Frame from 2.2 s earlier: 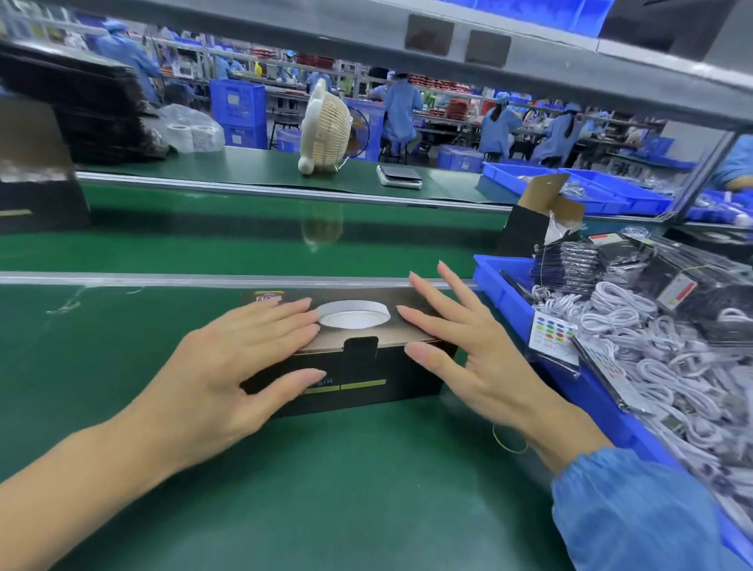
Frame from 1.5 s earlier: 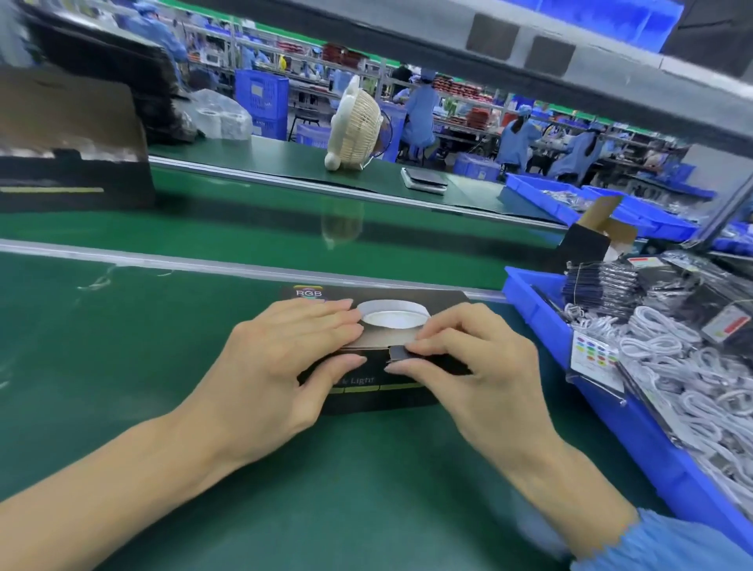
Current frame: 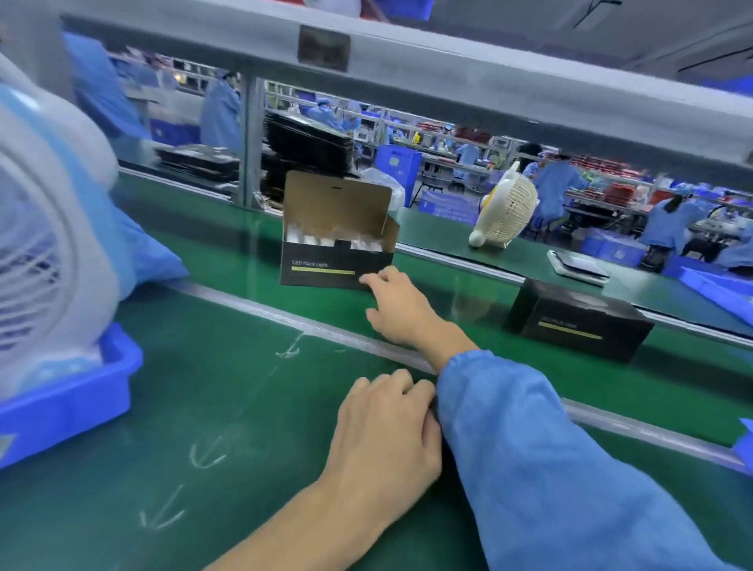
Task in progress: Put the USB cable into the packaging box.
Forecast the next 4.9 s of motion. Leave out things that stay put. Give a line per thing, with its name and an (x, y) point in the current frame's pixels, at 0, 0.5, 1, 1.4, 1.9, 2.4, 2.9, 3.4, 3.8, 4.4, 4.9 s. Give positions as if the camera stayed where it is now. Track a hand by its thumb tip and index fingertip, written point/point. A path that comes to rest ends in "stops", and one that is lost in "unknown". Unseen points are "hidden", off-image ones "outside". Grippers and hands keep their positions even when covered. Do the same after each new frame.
black LED puck light box: (338, 241) (371, 264) hidden hidden hidden hidden hidden hidden hidden hidden hidden
left hand: (425, 430)/(422, 436) (374, 368)/(371, 325) (433, 380)/(423, 327) outside/(581, 427) outside/(619, 449) outside/(628, 457) outside/(634, 463) outside/(645, 463) outside/(638, 461) outside/(630, 459) outside/(637, 462)
right hand: (372, 306)/(364, 276) (367, 294)/(366, 270) outside/(746, 536) outside outside outside outside unknown

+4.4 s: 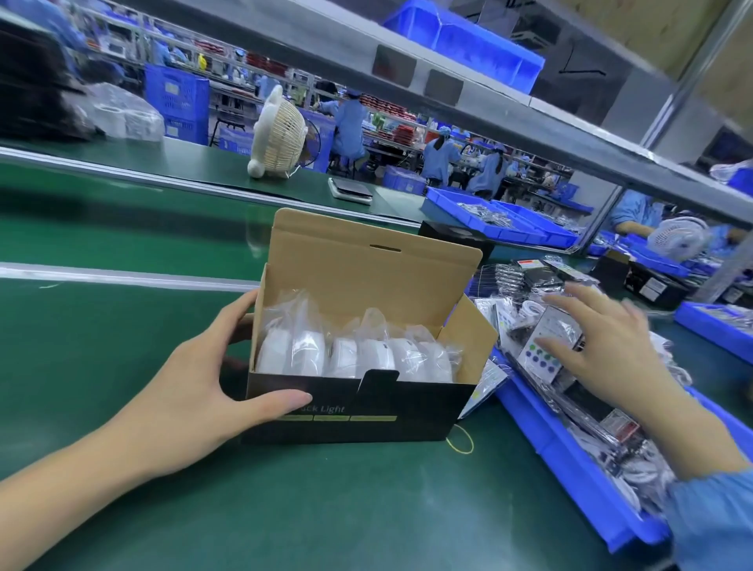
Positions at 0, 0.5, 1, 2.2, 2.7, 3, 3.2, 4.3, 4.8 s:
black LED puck light box: (365, 350) (366, 348) (352, 345) (328, 332) (319, 323) (323, 324) (323, 325) (318, 322) (323, 326)
bagged remote control: (549, 347) (489, 294) (309, 328) (282, 314) (282, 314) (282, 314) (282, 314) hidden hidden
bagged remote control: hidden hidden hidden (467, 418) (363, 299) (355, 312) (348, 315) hidden hidden
left hand: (307, 411)/(278, 283) (300, 414)/(280, 283) (290, 413)/(267, 284) (264, 390)/(243, 265) (263, 389)/(242, 269) (261, 391)/(234, 265) (260, 390)/(235, 268) (247, 379)/(221, 278) (257, 386)/(236, 276)
right hand: (539, 340)/(541, 310) (517, 289)/(531, 238) (345, 315)/(326, 312) (471, 423)/(469, 394) (387, 276)/(359, 277) (383, 303)/(374, 306) (369, 305)/(345, 315) (547, 377)/(539, 371) (555, 347)/(558, 349)

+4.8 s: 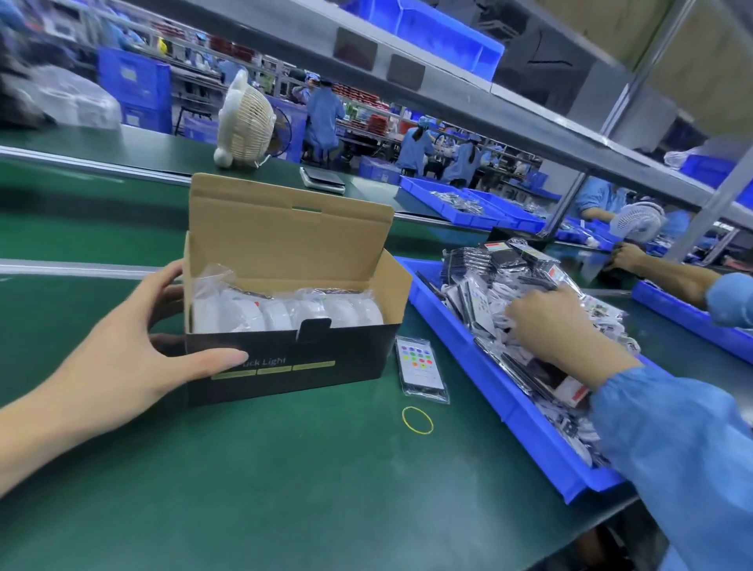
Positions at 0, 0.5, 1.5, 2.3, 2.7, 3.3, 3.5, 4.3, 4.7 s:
black LED puck light box: (292, 308) (298, 315) (300, 318) (294, 318) (302, 319) (302, 327) stops
coiled white USB cable: hidden hidden hidden (248, 269) (239, 275) (251, 293) (252, 294) (269, 294) (265, 308)
left hand: (226, 368)/(201, 261) (240, 368)/(223, 266) (238, 363)/(223, 265) (199, 309)/(208, 255) (203, 312)/(212, 259) (208, 320)/(215, 266) (209, 321)/(211, 271) (211, 320)/(216, 273) (211, 320)/(217, 274)
right hand: (518, 323)/(521, 325) (488, 235)/(494, 232) (512, 324)/(508, 309) (253, 257)/(238, 250) (245, 281)/(236, 257) (244, 294)/(244, 278) (248, 290)/(243, 275) (247, 287)/(250, 270) (244, 293)/(247, 275)

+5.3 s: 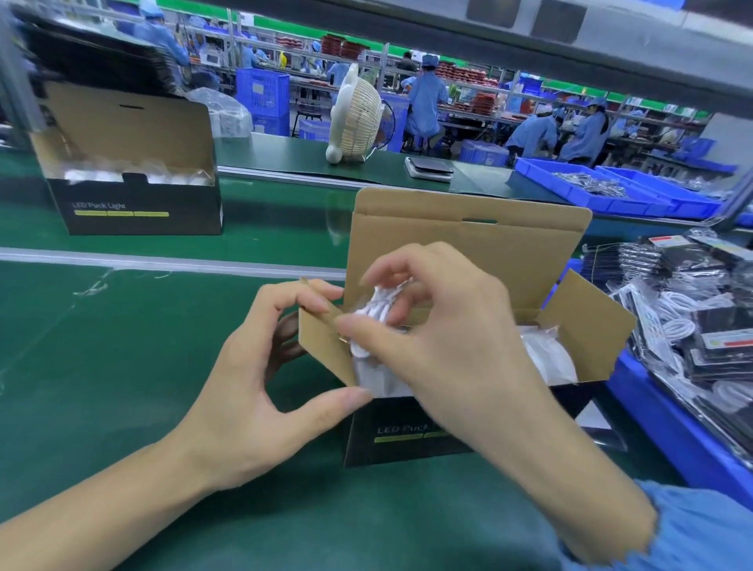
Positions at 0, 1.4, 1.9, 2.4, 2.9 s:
coiled white USB cable: (376, 316) (363, 337) (375, 358) hidden hidden
left hand: (370, 390)/(332, 311) (372, 378)/(349, 258) (369, 372)/(350, 272) (368, 374)/(399, 336) (375, 349)/(393, 355)
right hand: (340, 322)/(361, 292) (365, 351)/(361, 358) (368, 399)/(355, 340) (406, 437)/(377, 397) (559, 319)/(554, 282)

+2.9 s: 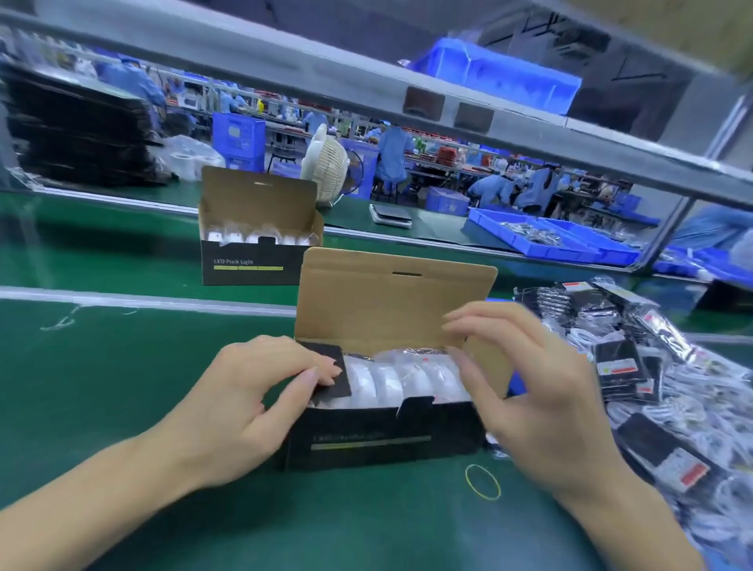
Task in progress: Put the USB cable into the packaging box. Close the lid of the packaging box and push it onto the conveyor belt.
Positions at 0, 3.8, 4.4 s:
black LED puck light box: (394, 377) (334, 432) (272, 248)
black LED puck light box: (259, 233) (259, 233) (423, 250)
left hand: (316, 373)/(333, 379) (321, 432)/(340, 420) (253, 368)/(274, 354)
right hand: (456, 348)/(449, 319) (354, 478)/(377, 420) (392, 270)/(406, 236)

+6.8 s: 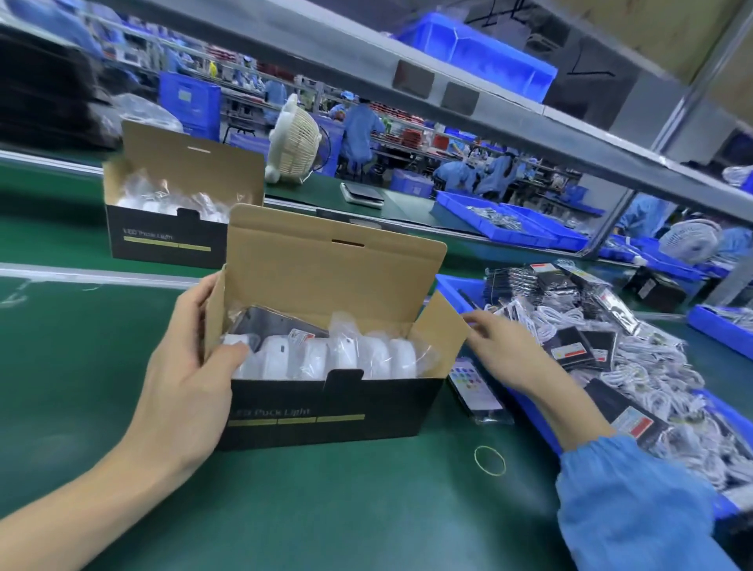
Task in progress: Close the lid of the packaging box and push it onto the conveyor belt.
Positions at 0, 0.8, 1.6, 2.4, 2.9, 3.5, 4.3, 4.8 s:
black LED puck light box: (329, 347) (328, 345) (326, 344) (312, 347) (339, 346) (364, 339) (386, 316) (369, 322)
bagged remote control: (475, 387) (363, 306) (360, 321) hidden hidden hidden hidden hidden
bagged remote control: (280, 327) (280, 327) (280, 327) (261, 331) (295, 331) (295, 331) hidden hidden
coiled white USB cable: hidden hidden hidden hidden hidden (326, 324) (300, 324) (301, 351)
left hand: (240, 345)/(240, 270) (245, 344)/(239, 271) (251, 346)/(241, 270) (228, 333)/(197, 277) (259, 335)/(255, 267) (310, 407)/(278, 276) (322, 410)/(272, 267) (313, 404)/(274, 270)
right hand: (453, 333)/(452, 339) (379, 292)/(332, 282) (379, 308)/(352, 316) (292, 335)/(266, 325) (543, 318)/(532, 315) (310, 298)/(317, 291) (296, 336)/(293, 297) (298, 358)/(287, 338)

